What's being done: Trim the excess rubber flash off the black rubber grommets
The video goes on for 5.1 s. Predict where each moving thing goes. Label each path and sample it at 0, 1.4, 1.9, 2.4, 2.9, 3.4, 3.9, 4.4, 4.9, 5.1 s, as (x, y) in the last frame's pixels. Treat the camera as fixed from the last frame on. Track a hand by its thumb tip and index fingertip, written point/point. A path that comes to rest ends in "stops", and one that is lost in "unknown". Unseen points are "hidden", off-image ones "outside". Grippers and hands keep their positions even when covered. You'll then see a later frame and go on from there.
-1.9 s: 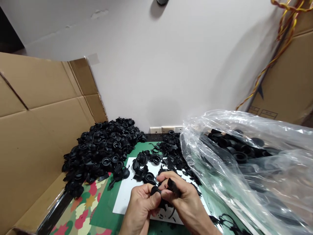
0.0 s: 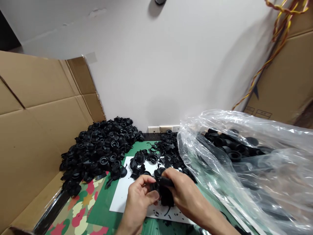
black-handled trimming tool: (166, 183) (177, 182) (174, 186) (170, 188) (167, 194) (168, 195) (179, 194) (177, 191) (204, 189) (207, 189)
black ribbed rubber grommet: (156, 189) (144, 187) (145, 189) (147, 190) (147, 192) (153, 196) (157, 196) (156, 197) stops
left hand: (161, 191)/(155, 182) (141, 185)/(144, 176) (143, 186)/(146, 177) (153, 198)/(149, 180) (150, 189)/(148, 186) (157, 203)/(154, 187) (160, 202)/(153, 192) (157, 200)/(157, 191) (157, 201)/(157, 194) (157, 202)/(158, 196)
right hand: (170, 183)/(167, 187) (167, 180)/(170, 191) (162, 185)/(168, 197) (157, 189)/(160, 199) (153, 200)/(153, 198) (155, 198)/(154, 203) (162, 191)/(164, 205) (162, 191)/(165, 204) (187, 184)/(176, 186) (191, 186)/(182, 201)

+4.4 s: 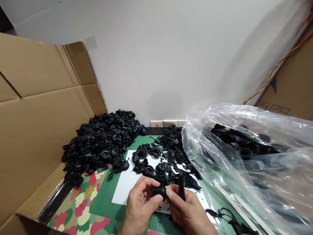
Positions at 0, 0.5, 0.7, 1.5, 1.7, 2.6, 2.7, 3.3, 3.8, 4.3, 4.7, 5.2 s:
black-handled trimming tool: (182, 187) (213, 186) (216, 187) (201, 189) (202, 194) (190, 178) (187, 179) (189, 188) (185, 187) (185, 186) (183, 188) (186, 184)
black ribbed rubber grommet: (159, 192) (159, 194) (159, 194) (162, 196) (162, 196) (163, 199) (165, 198) (162, 189) (161, 192) (163, 193) (161, 193) (163, 195)
left hand: (160, 195)/(160, 187) (160, 196)/(161, 189) (160, 197)/(161, 191) (163, 200)/(164, 193) (164, 199)/(165, 192) (165, 206)/(166, 194) (166, 208)/(167, 194) (167, 196)/(159, 183) (165, 204)/(163, 184) (168, 208)/(162, 184) (170, 204)/(159, 183) (167, 204)/(163, 189)
right hand: (166, 186)/(168, 199) (194, 182)/(181, 182) (200, 183)/(187, 198) (175, 191)/(176, 190) (174, 194)/(173, 194) (175, 184)/(175, 193) (172, 184)/(173, 194) (167, 191)/(167, 194) (165, 191)/(165, 200) (168, 188)/(173, 205) (167, 190)/(174, 210) (170, 186)/(177, 207)

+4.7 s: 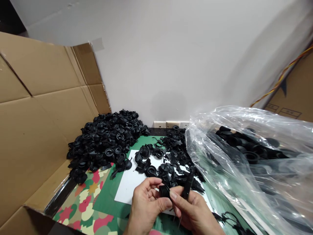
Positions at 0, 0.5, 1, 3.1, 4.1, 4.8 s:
black-handled trimming tool: (187, 188) (190, 184) (191, 186) (292, 162) (177, 164) (175, 149)
black ribbed rubber grommet: hidden hidden hidden hidden (168, 175) (174, 183)
left hand: (173, 203)/(162, 183) (169, 203)/(166, 188) (169, 199)/(166, 187) (160, 166)/(168, 166) (168, 175)/(170, 175) (167, 182)/(170, 187)
right hand: (170, 189)/(177, 210) (173, 185)/(180, 207) (175, 184)/(181, 204) (252, 153)/(254, 153) (173, 164)/(179, 176) (169, 151)/(169, 155)

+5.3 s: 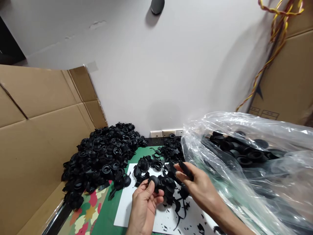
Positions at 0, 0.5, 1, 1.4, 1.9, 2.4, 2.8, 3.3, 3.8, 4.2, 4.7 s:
black-handled trimming tool: (186, 171) (176, 186) (175, 188) (170, 185) (174, 164) (186, 183) (179, 193) (191, 192) (185, 199) (181, 202) (181, 203)
black ribbed rubber grommet: (154, 183) (162, 186) (162, 189) (162, 189) (162, 202) (160, 192) (164, 192) (158, 195) (158, 201) (159, 204) (159, 205)
left hand: (156, 180)/(153, 181) (162, 182)/(160, 181) (161, 181)/(161, 183) (163, 181)/(161, 182) (170, 201)/(169, 200) (159, 187)/(160, 185) (161, 186)/(163, 183) (157, 192)/(158, 185) (156, 196)/(158, 188) (158, 199)/(160, 191) (157, 197)/(160, 192)
right hand: (176, 172)/(173, 172) (169, 180)/(167, 187) (167, 183)/(164, 185) (167, 181)/(167, 186) (171, 163)/(172, 167) (175, 181)/(173, 186) (166, 192)/(169, 194) (173, 188)/(174, 197) (168, 198)/(170, 208) (166, 199)/(171, 212) (165, 198)/(172, 215)

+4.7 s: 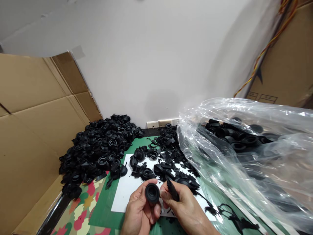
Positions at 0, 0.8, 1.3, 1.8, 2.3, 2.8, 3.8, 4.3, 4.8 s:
black-handled trimming tool: (173, 191) (175, 190) (176, 195) (173, 196) (177, 193) (177, 190) (203, 198) (197, 190) (190, 185)
black ribbed rubber grommet: (152, 193) (152, 191) (156, 194) (155, 194) (154, 195) (153, 196) (159, 201) (158, 197) (156, 196)
left hand: (149, 186)/(154, 181) (149, 188)/(154, 182) (163, 204)/(157, 185) (162, 202)/(158, 185) (158, 194)/(154, 185) (157, 196)/(156, 191) (161, 203)/(162, 198) (160, 197)/(161, 193) (158, 196)/(160, 192)
right hand: (157, 187)/(164, 201) (157, 188)/(163, 198) (158, 193)/(164, 203) (157, 195)/(162, 203) (158, 191)/(163, 202) (163, 189)/(165, 194) (174, 198)/(174, 194) (169, 191)/(170, 188) (165, 187)/(167, 186)

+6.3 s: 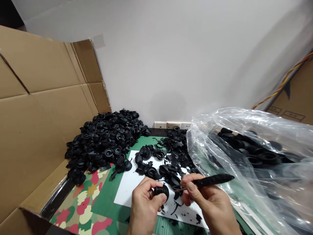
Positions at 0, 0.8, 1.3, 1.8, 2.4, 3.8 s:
black-handled trimming tool: (209, 181) (197, 184) (183, 184) (184, 181) (184, 180) (196, 181)
black ribbed rubber grommet: (162, 192) (157, 185) (162, 183) (163, 188) (160, 188) (154, 189)
left hand: (164, 195)/(165, 188) (164, 183)/(161, 183) (158, 172)/(163, 190) (170, 195)/(165, 180) (165, 183)/(160, 181) (163, 183)/(160, 183)
right hand: (185, 179)/(183, 182) (179, 187)/(177, 192) (169, 187)/(167, 195) (168, 185)/(169, 196) (168, 183)/(168, 194) (180, 179)/(172, 183)

